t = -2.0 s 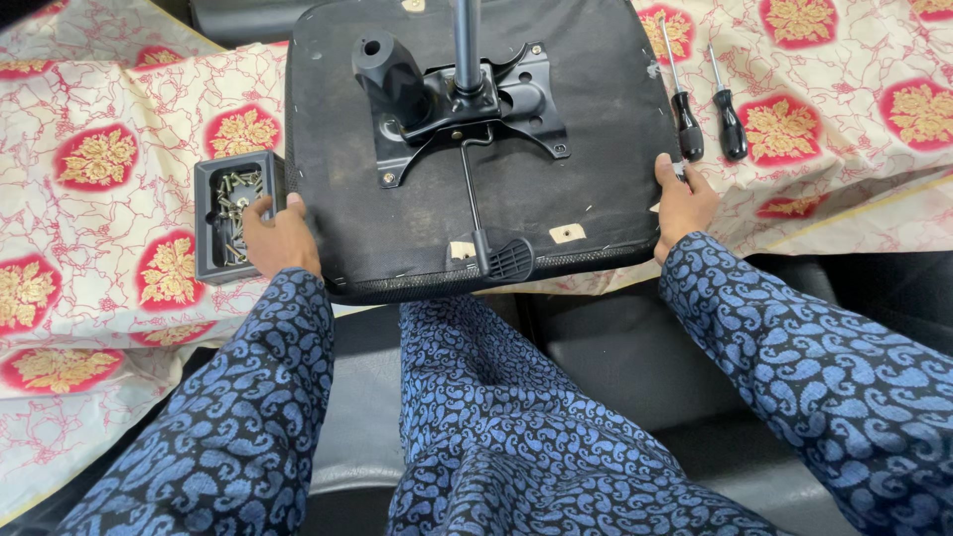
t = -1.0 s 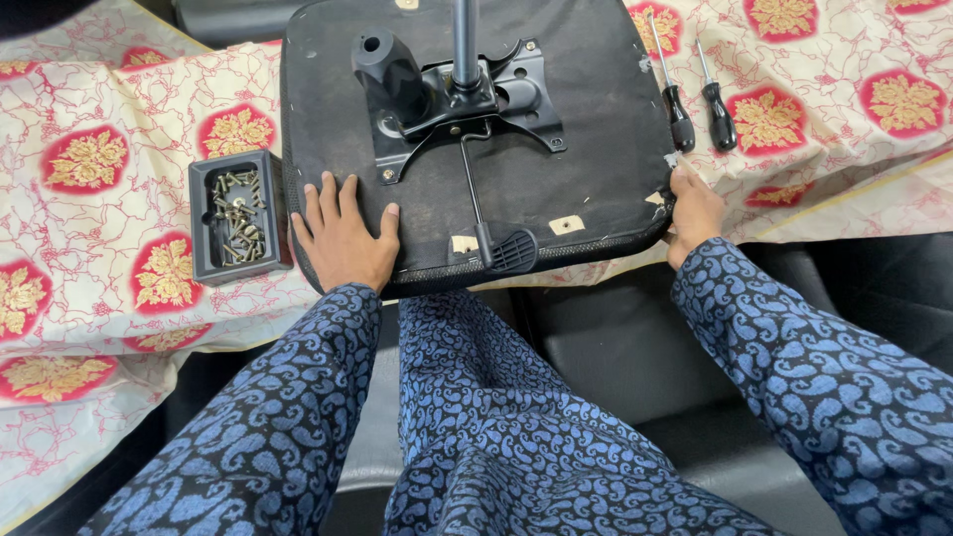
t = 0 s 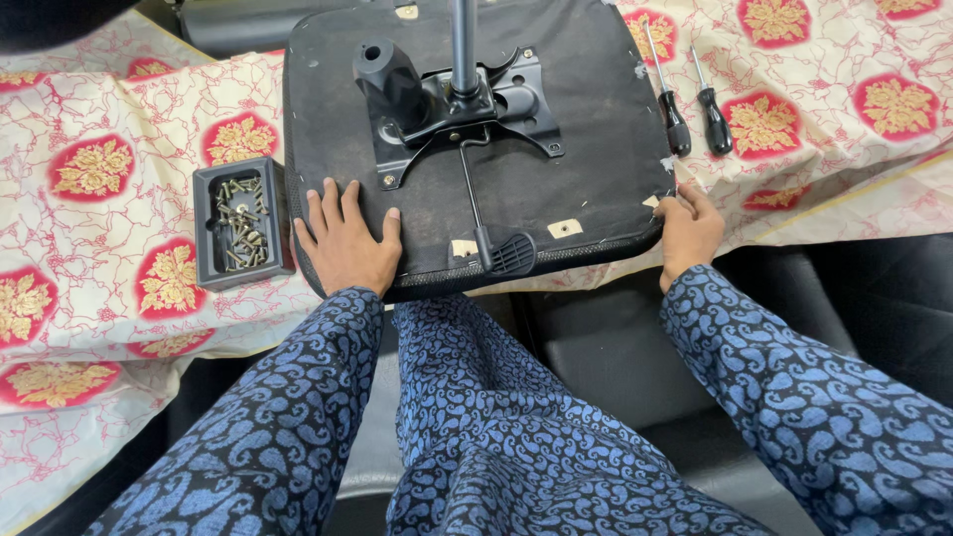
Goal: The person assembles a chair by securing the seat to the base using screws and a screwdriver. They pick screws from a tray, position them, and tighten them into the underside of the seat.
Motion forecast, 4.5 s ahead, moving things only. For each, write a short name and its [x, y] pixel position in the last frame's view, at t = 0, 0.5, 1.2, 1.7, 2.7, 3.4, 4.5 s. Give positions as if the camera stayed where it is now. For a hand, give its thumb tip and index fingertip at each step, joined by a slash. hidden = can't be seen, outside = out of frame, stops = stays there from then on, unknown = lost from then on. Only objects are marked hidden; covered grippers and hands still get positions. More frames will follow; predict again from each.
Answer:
left hand: [394, 215]/[349, 183] [257, 235]/[231, 227] [231, 233]/[209, 218] [224, 243]/[211, 214] [237, 232]/[239, 207] [244, 217]/[250, 196] [249, 220]/[247, 210]
right hand: [665, 200]/[679, 176] [600, 183]/[592, 166] [581, 191]/[574, 183] stops

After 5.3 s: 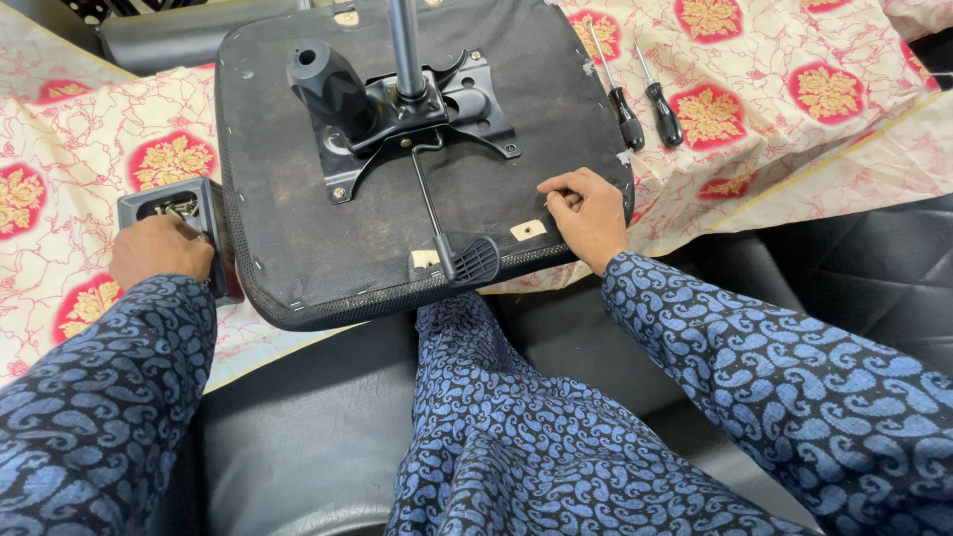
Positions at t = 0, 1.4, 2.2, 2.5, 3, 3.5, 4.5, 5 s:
black-handled screwdriver: [657, 98] [657, 98] [657, 98] [657, 98] [657, 98] [665, 102] [608, 124] [519, 177]
left hand: [193, 242]/[192, 232] [420, 262]/[425, 257] [433, 266]/[437, 248] [436, 268]/[433, 241] [432, 266]/[427, 260] [433, 268]/[419, 268] [440, 279]/[431, 271] [440, 279]/[430, 273]
right hand: [552, 195]/[543, 189] [574, 180]/[567, 173] [572, 182]/[564, 173] [571, 182]/[563, 173] [626, 142]/[627, 130] [664, 136]/[681, 119] [662, 60]/[672, 35] [520, 143]/[526, 91]

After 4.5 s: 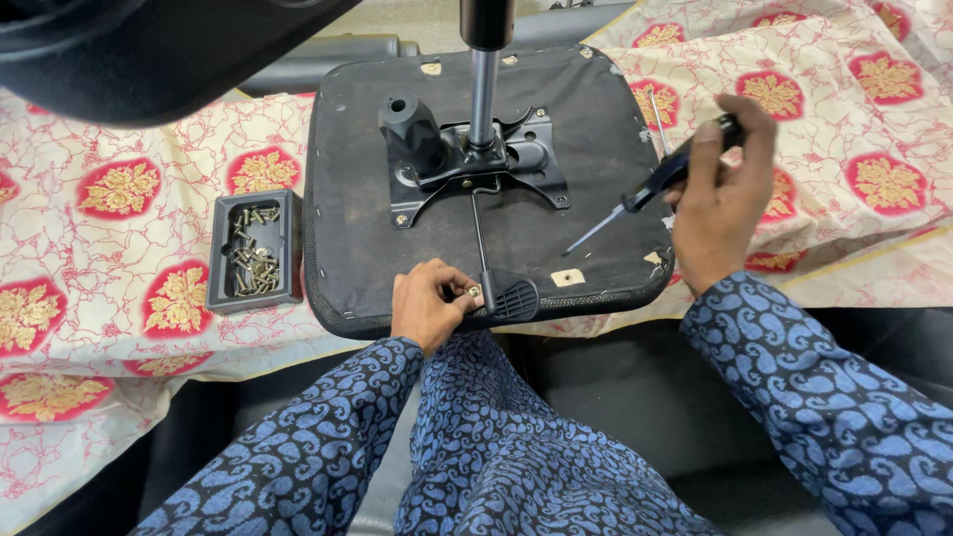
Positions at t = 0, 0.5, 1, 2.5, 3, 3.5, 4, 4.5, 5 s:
black-handled screwdriver: [655, 182] [571, 218] [559, 205] [487, 242] [467, 245] [476, 241] [475, 240] [469, 245] [471, 249]
right hand: [711, 131]/[723, 110] [573, 189]/[584, 145] [551, 207]/[569, 132] [490, 245]/[501, 178] [479, 244]/[462, 184] [495, 228]/[477, 171] [493, 217]/[476, 164] [475, 220]/[464, 172] [469, 227]/[465, 184]

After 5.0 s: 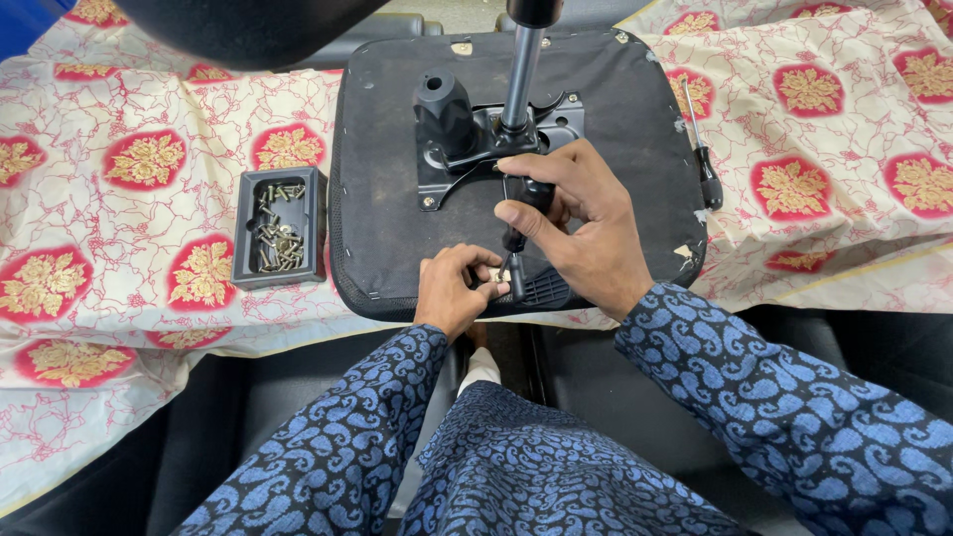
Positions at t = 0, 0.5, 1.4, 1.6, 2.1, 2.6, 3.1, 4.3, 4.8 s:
right hand: [507, 209]/[505, 164] [511, 207]/[504, 160] [524, 209]/[508, 143] [510, 207]/[503, 150] [521, 199]/[502, 153] [528, 192]/[505, 143] [520, 184]/[498, 147] [501, 180]/[495, 149] [510, 180]/[498, 141]

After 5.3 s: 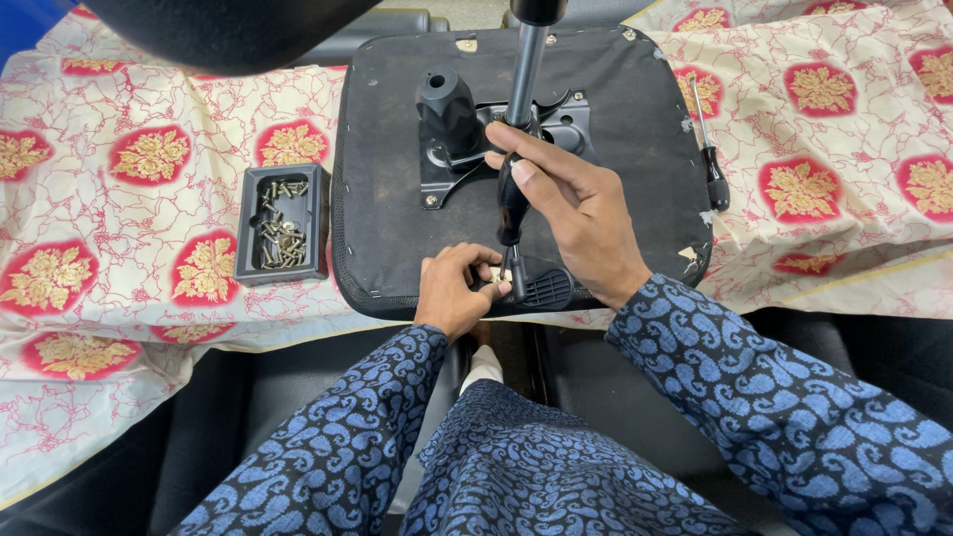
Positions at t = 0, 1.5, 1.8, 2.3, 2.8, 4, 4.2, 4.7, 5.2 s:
right hand: [522, 174]/[500, 131] [504, 190]/[493, 160] [515, 182]/[494, 141] [515, 183]/[492, 143] [515, 183]/[495, 150] [504, 196]/[491, 165] [527, 189]/[502, 147] [527, 186]/[498, 144] [521, 182]/[498, 154]

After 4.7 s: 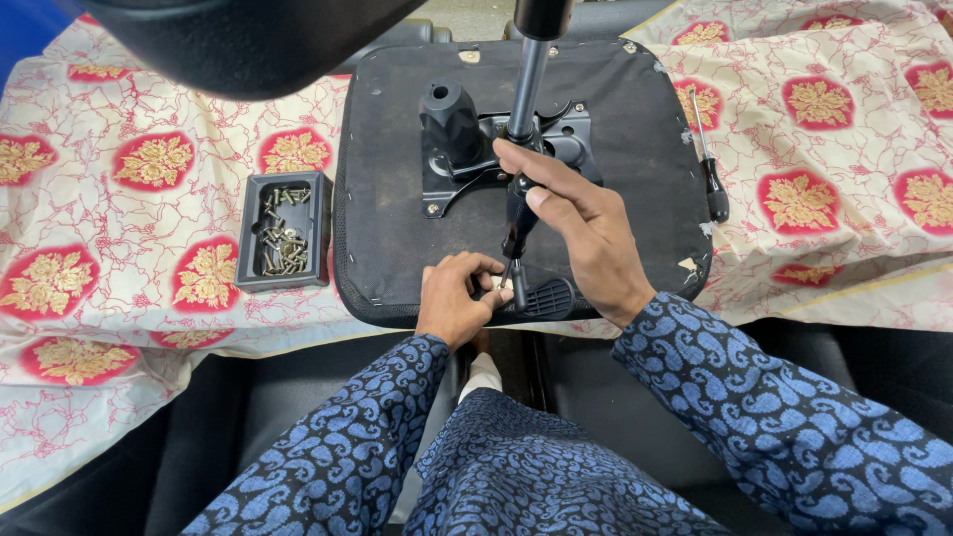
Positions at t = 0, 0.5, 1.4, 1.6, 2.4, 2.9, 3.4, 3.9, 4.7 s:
right hand: [532, 198]/[504, 156] [526, 193]/[503, 165] [519, 199]/[503, 159] [512, 199]/[498, 174] [527, 189]/[506, 138] [511, 197]/[493, 165] [500, 204]/[490, 174] [512, 198]/[496, 155] [506, 207]/[495, 171]

